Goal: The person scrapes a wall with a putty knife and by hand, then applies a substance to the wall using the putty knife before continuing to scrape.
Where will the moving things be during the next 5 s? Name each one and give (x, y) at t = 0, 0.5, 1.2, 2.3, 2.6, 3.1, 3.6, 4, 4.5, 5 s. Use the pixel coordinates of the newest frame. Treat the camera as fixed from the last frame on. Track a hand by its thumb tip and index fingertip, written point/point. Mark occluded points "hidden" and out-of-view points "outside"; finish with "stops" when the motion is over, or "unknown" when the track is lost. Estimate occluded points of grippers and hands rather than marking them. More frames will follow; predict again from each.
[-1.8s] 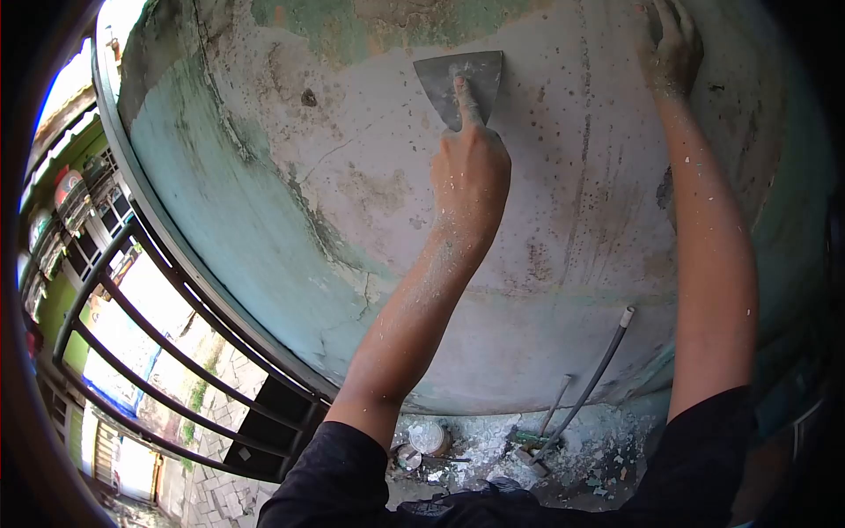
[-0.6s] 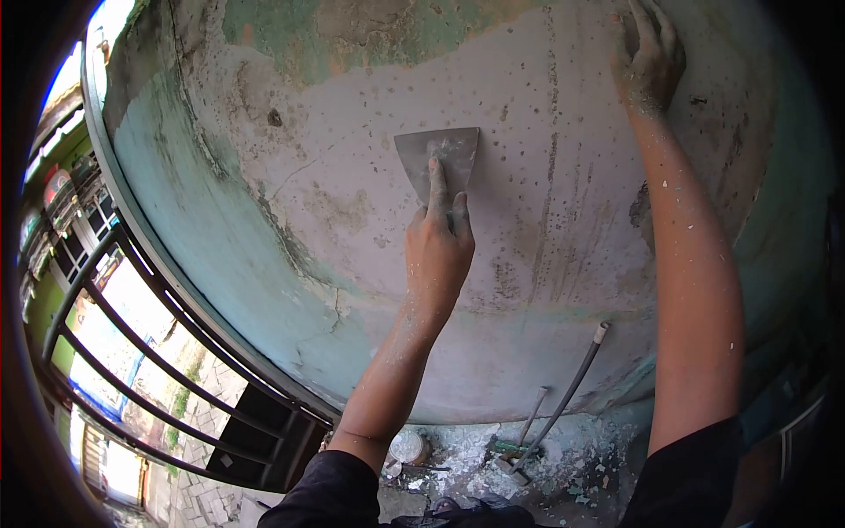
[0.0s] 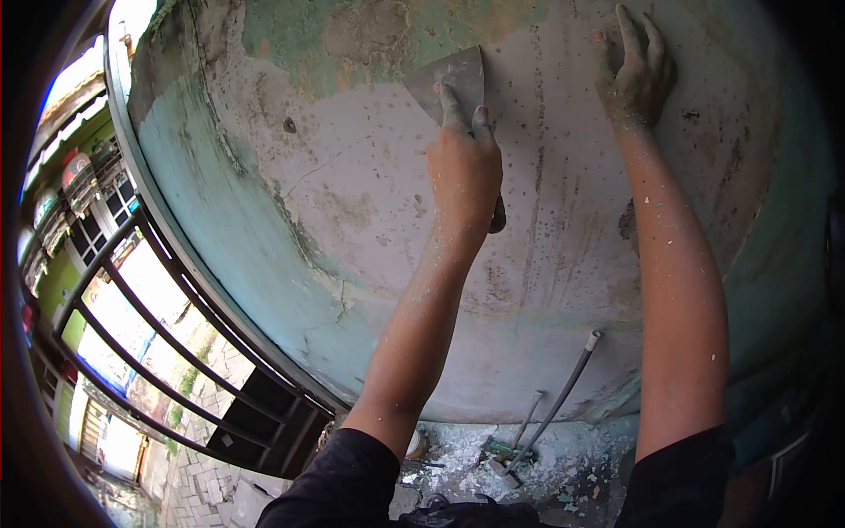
metal putty knife with dark handle: (457, 114) (477, 105) (475, 62) (486, 53) (490, 96) (492, 86) (492, 85) (501, 84) (509, 29) (503, 89)
left hand: (479, 112)/(438, 88) (499, 101)/(459, 80) (499, 62)/(464, 40) (509, 52)/(465, 24) (512, 95)/(476, 65) (514, 89)/(476, 62) (515, 84)/(480, 51) (526, 89)/(489, 58) (535, 44)/(499, 12) (529, 96)/(494, 61)

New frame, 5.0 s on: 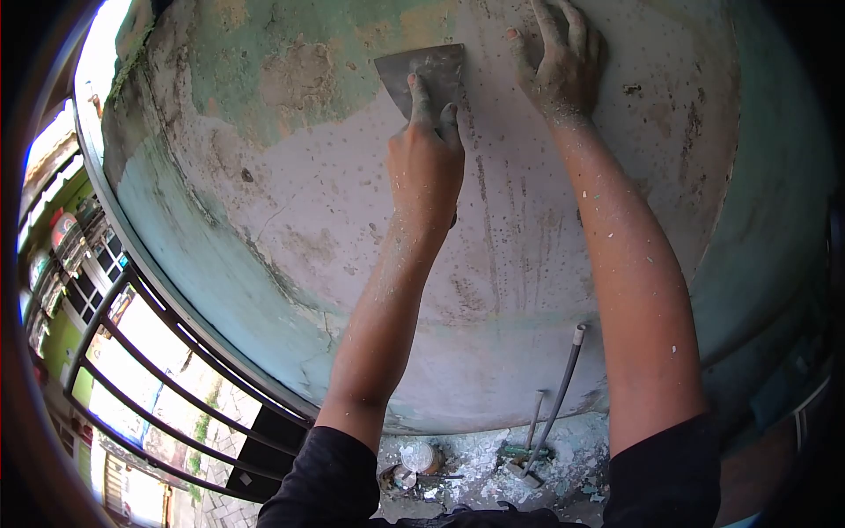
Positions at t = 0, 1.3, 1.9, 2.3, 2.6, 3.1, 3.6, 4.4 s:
metal putty knife with dark handle: (425, 108) (417, 102) (419, 87) (407, 22) (405, 111) (418, 105) (416, 27) (410, 240)
left hand: (451, 110)/(414, 82) (438, 103)/(402, 76) (439, 106)/(401, 62) (432, 22)/outside (428, 112)/(389, 79) (438, 116)/(400, 75) (444, 27)/outside (427, 241)/(398, 210)

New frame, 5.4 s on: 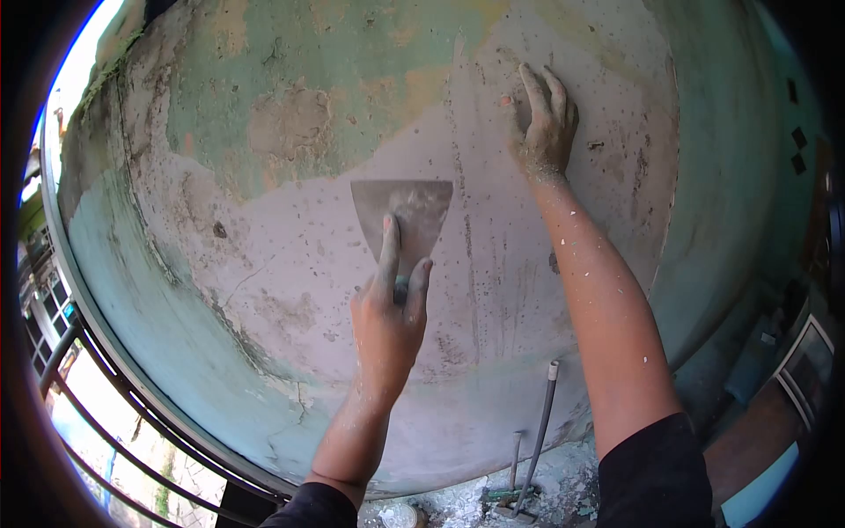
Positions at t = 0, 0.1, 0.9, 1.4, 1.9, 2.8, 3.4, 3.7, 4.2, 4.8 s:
metal putty knife with dark handle: (401, 257) (402, 222) (415, 159) (423, 90) (425, 43) (414, 183) (417, 163) (419, 123) (442, 225) (443, 476)
left hand: (423, 270)/(385, 219) (426, 232)/(388, 182) (437, 160)/(400, 124) (449, 91)/(411, 62) (445, 37)/(411, 6) (437, 181)/(402, 151) (441, 162)/(403, 132) (446, 124)/(410, 96) (467, 223)/(429, 196) (444, 468)/(433, 463)

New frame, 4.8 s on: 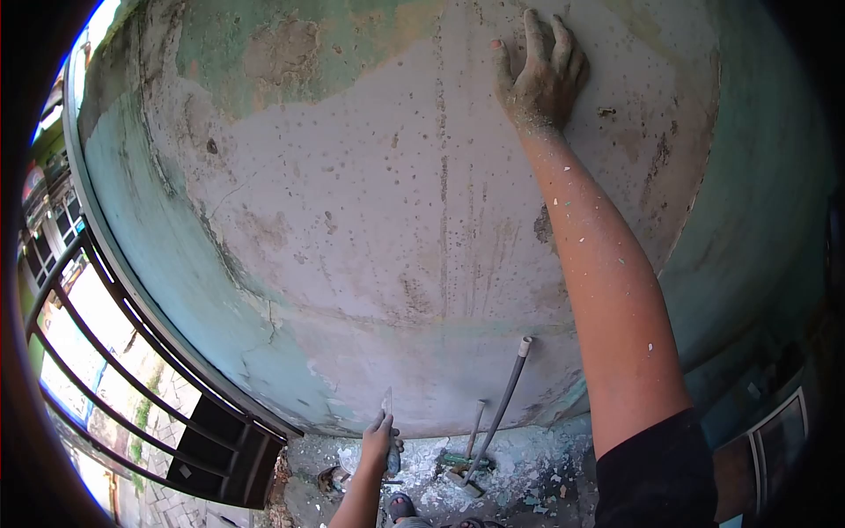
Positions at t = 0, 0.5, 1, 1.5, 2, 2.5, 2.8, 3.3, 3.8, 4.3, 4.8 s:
metal putty knife with dark handle: (388, 425) (383, 400) (371, 359) (425, 325) (465, 126) (459, 94) (457, 95) (451, 97) (451, 79) (451, 85) (444, 85)
left hand: (390, 417)/(383, 410) (392, 407)/(391, 380) (363, 357)/(380, 374) (381, 331)/(391, 316) (261, 282)/(229, 260) (279, 291)/(242, 266) stops
right hand: (495, 48)/(530, 14) (497, 47)/(531, 13) (380, 378)/(411, 342) (415, 352)/(442, 302) (447, 148)/(448, 94) (440, 113)/(439, 67) (435, 117)/(439, 72) (433, 116)/(434, 68) (437, 105)/(437, 58) (432, 107)/(432, 61) (424, 107)/(426, 61)

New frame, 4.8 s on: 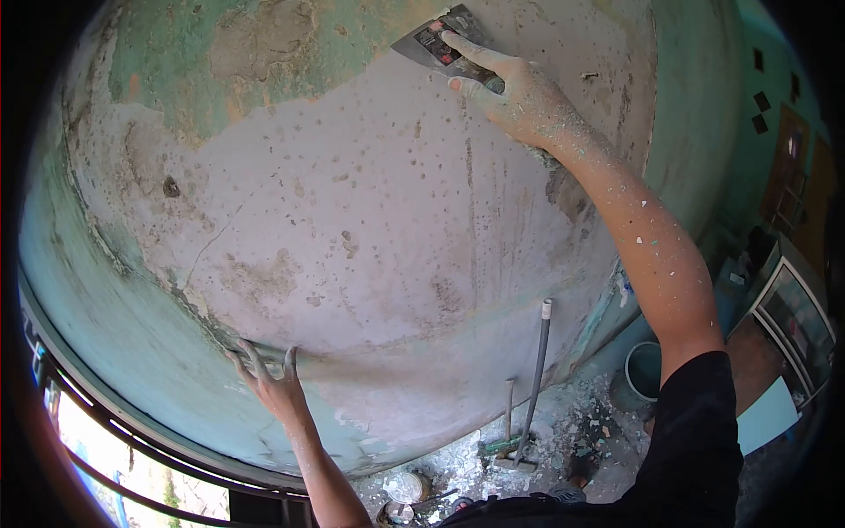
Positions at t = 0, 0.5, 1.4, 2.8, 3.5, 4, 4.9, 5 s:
metal putty knife with dark handle: (473, 63) (477, 74) (445, 103) (372, 147) (341, 147) (342, 88) (426, 125) (419, 113)
right hand: (455, 87)/(445, 40) (458, 93)/(458, 46) (425, 125)/(419, 71) (343, 160)/(355, 105) (317, 162)/(332, 102) (315, 113)/(331, 55) (404, 156)/(397, 89) (403, 140)/(391, 73)

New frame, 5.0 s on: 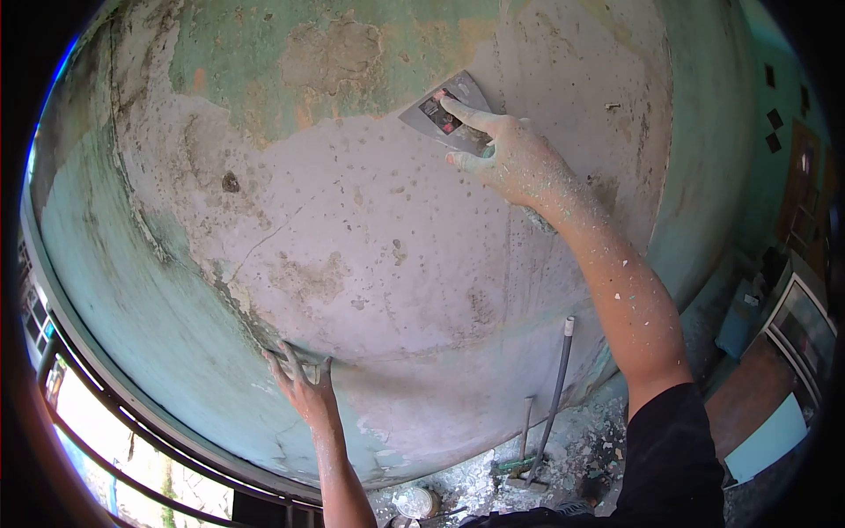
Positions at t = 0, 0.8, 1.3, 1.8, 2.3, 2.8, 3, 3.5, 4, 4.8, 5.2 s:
metal putty knife with dark handle: (473, 137) (470, 145) (484, 127) (483, 102) (516, 130) (530, 84) (529, 59) (538, 65) (538, 53) (530, 43) (522, 33)
left hand: (326, 365)/(280, 340) (329, 366)/(282, 341) (326, 370)/(281, 343) (328, 367)/(284, 341) (329, 388)/(294, 357) (378, 396)/(341, 361) (385, 394)/(342, 360) stops
right hand: (459, 160)/(448, 100) (471, 176)/(450, 115) (483, 148)/(456, 85) (478, 127)/(457, 69) (514, 152)/(487, 94) (539, 106)/(504, 55) (541, 77)/(501, 29) (543, 78)/(514, 29) (538, 62)/(516, 11) (526, 50)/(509, 8) (520, 44)/(505, 3)

